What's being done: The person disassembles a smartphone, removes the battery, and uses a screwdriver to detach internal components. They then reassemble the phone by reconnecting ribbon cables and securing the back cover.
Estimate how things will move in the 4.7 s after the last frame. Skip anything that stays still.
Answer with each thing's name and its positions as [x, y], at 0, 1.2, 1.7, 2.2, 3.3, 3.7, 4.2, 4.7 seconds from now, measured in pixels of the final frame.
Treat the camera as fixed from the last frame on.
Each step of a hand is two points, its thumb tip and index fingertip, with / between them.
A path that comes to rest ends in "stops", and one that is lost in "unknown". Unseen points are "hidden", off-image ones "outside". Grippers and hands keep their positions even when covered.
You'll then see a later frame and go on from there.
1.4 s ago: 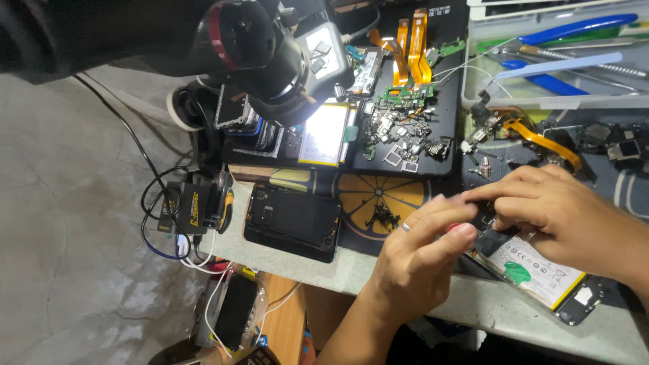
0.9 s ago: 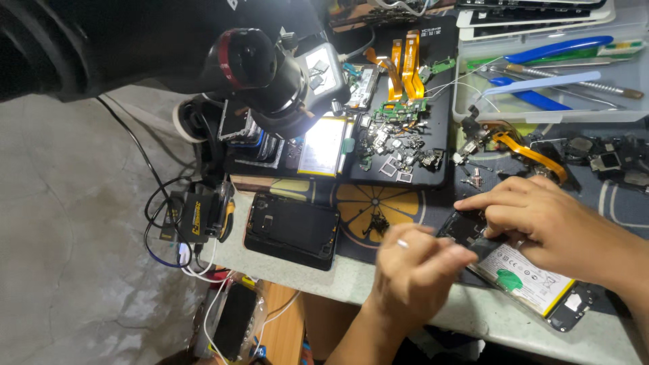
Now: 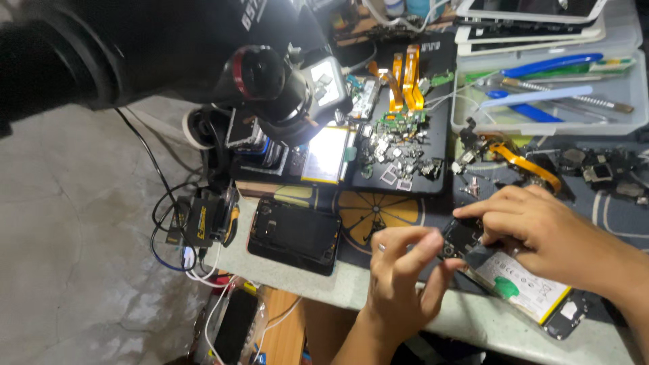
opened smartphone body: [512, 274] [506, 285] [500, 283] [493, 286] [500, 285] [493, 284] [473, 293] [473, 293]
red-capped precision screwdriver: [446, 253] [442, 245] [422, 245] [396, 233] [387, 233] [381, 232] [398, 213] [412, 243]
black motherboard cover plate: [463, 238] [463, 238] [463, 238] [463, 238] [458, 239] [453, 238] [478, 184] [511, 162]
left hand: [452, 259]/[432, 239] [436, 256]/[426, 249] [440, 243]/[414, 233] [410, 239]/[365, 217] [396, 237]/[351, 214] [384, 232]/[344, 210] [407, 251]/[419, 240] [455, 295]/[458, 290]
right hand: [511, 251]/[498, 244] [498, 274]/[475, 259] [473, 271]/[469, 258] [467, 268]/[459, 243] [493, 271]/[478, 249] [495, 252]/[476, 237] [514, 184]/[515, 183] [528, 175]/[524, 178]

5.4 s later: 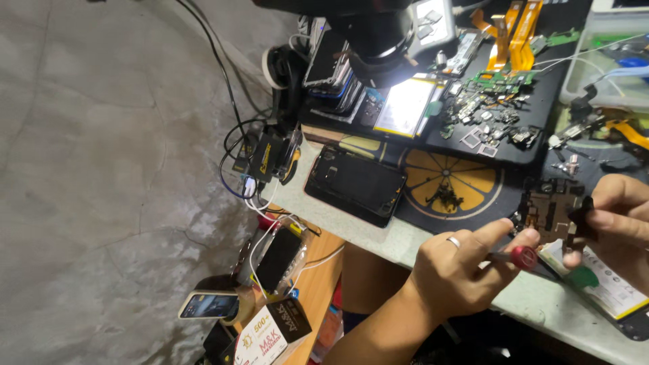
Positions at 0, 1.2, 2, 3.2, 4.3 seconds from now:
opened smartphone body: [598, 279] [598, 279] [585, 246] [578, 255] [562, 241]
red-capped precision screwdriver: [510, 258] [301, 180] [456, 153] [460, 160] [468, 166]
black motherboard cover plate: [553, 210] [329, 165] [335, 163] stops
left hand: [520, 254]/[527, 237] [325, 192]/[328, 174] [446, 138]/[429, 123] [454, 140]/[429, 123] [466, 146]/[439, 125]
right hand: [597, 213]/[599, 223] [608, 201]/[608, 200] [575, 235]/[597, 220] [598, 216]/[598, 199] [553, 258]/[517, 232]

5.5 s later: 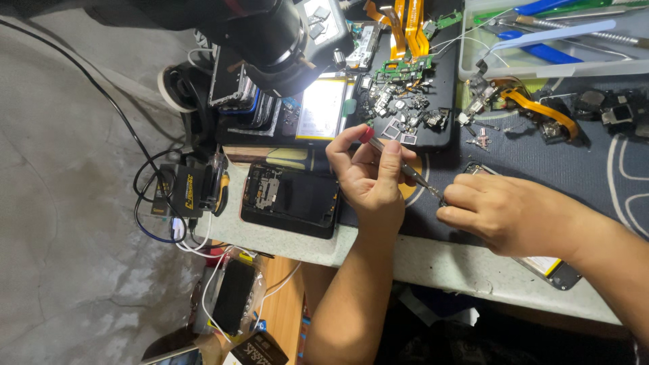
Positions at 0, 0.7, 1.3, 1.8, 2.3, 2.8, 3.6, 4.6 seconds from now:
opened smartphone body: [512, 228] [527, 226] [521, 224] [519, 225] [521, 225] [521, 224] [519, 225] [470, 206]
red-capped precision screwdriver: [403, 166] [420, 156] [439, 160] [448, 166] [435, 160] [431, 159] [413, 177] [409, 168]
left hand: [394, 145]/[364, 128] [414, 144]/[384, 120] [446, 158]/[434, 135] [443, 155]/[425, 138] [430, 149]/[413, 131] [426, 148]/[409, 130] [407, 148]/[395, 122] [404, 151]/[386, 129]
right hand: [479, 234]/[437, 216] [567, 171]/[536, 152] [504, 207]/[498, 179] [499, 205]/[500, 185] [504, 188]/[509, 175] [508, 185]/[505, 172] [523, 194]/[507, 175] [481, 223]/[452, 198]

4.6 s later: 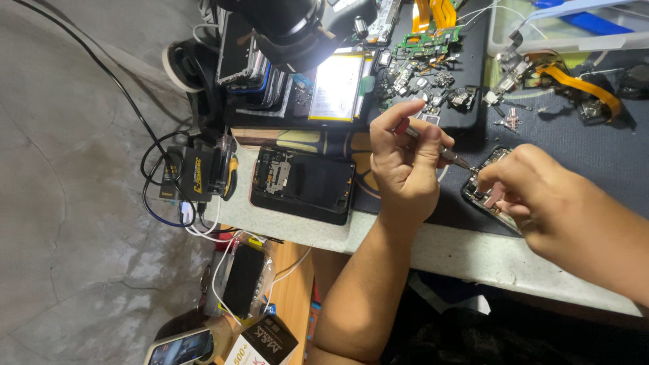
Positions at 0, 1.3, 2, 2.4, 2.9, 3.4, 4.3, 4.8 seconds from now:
opened smartphone body: [502, 193] [547, 226] [539, 192] [544, 189] [551, 202] [557, 212] [552, 231] [555, 223]
phone battery with green pull tab: [574, 221] [574, 221] [574, 221] [574, 221] [574, 221] [574, 221] [570, 240] [566, 235]
red-capped precision screwdriver: [439, 150] [404, 136] [409, 135] [408, 135] [413, 136] [420, 135] [430, 134] [433, 136]
left hand: [435, 131]/[416, 106] [375, 124]/[353, 108] [383, 121]/[361, 107] [387, 121]/[366, 106] [391, 120]/[369, 105] [396, 120]/[374, 102] [404, 116]/[383, 100] [408, 116]/[385, 101]
right hand: [512, 211]/[482, 183] [489, 212]/[475, 167] [506, 228]/[507, 200] [508, 234]/[500, 216] [507, 257]/[495, 227] [613, 229]/[627, 206] [609, 229]/[615, 216] [609, 236]/[597, 222]

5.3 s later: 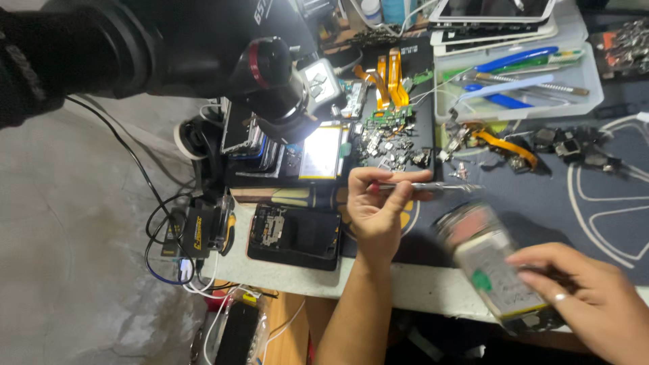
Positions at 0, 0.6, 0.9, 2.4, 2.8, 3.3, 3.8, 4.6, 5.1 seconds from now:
opened smartphone body: [494, 269] [462, 272] [458, 270] [478, 174] [475, 178] [475, 184] [473, 185] [491, 175] [482, 181]
phone battery with green pull tab: [498, 276] [503, 258] [499, 257] [514, 170] [507, 173] [512, 180] [506, 180] [519, 169] [512, 176]
red-capped precision screwdriver: [421, 187] [481, 172] [580, 176] hidden [606, 193] stops
left hand: [405, 184]/[388, 172] [455, 186]/[457, 173] [547, 175]/[551, 168] [453, 199]/[427, 180] [473, 206]/[463, 191] [480, 207]/[473, 201] [478, 215]/[482, 197] [479, 210]/[484, 203] [491, 224]/[492, 216]
right hand: [520, 277]/[511, 261] [470, 245]/[456, 232] [470, 245]/[460, 237] [513, 181]/[529, 122] [502, 193]/[540, 130] [499, 201]/[544, 145] [499, 201]/[529, 142] [522, 184]/[548, 124] [501, 209]/[534, 128]

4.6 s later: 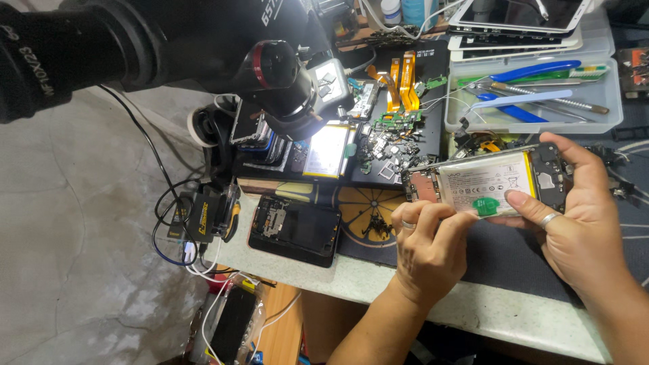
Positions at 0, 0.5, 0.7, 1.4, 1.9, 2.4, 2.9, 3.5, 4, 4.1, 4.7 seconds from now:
opened smartphone body: [484, 186] [475, 191] [474, 189] [500, 204] [499, 208] [492, 217] [495, 216] [481, 221] [518, 208] [521, 202] [538, 179]
phone battery with green pull tab: [487, 185] [478, 192] [477, 190] [502, 205] [500, 207] [492, 215] [494, 215] [455, 211] [408, 187] [406, 185] [422, 206]
left hand: [467, 219]/[471, 213] [478, 233]/[479, 226] [475, 237]/[481, 224] [475, 249]/[485, 243] [485, 238]/[482, 213] [490, 246]/[488, 222] [486, 245]/[492, 228] [419, 232]/[414, 223] [373, 203]/[374, 198] [370, 200]/[372, 196] [386, 209]/[388, 185]
right hand: [513, 197]/[543, 140] [490, 220]/[529, 142] [491, 222]/[527, 139] [500, 247]/[497, 172] [497, 249]/[494, 172] [496, 258]/[487, 184] [490, 255]/[486, 180] [477, 233]/[469, 184] [515, 244]/[505, 159] [518, 241]/[514, 155] [542, 209]/[526, 166]

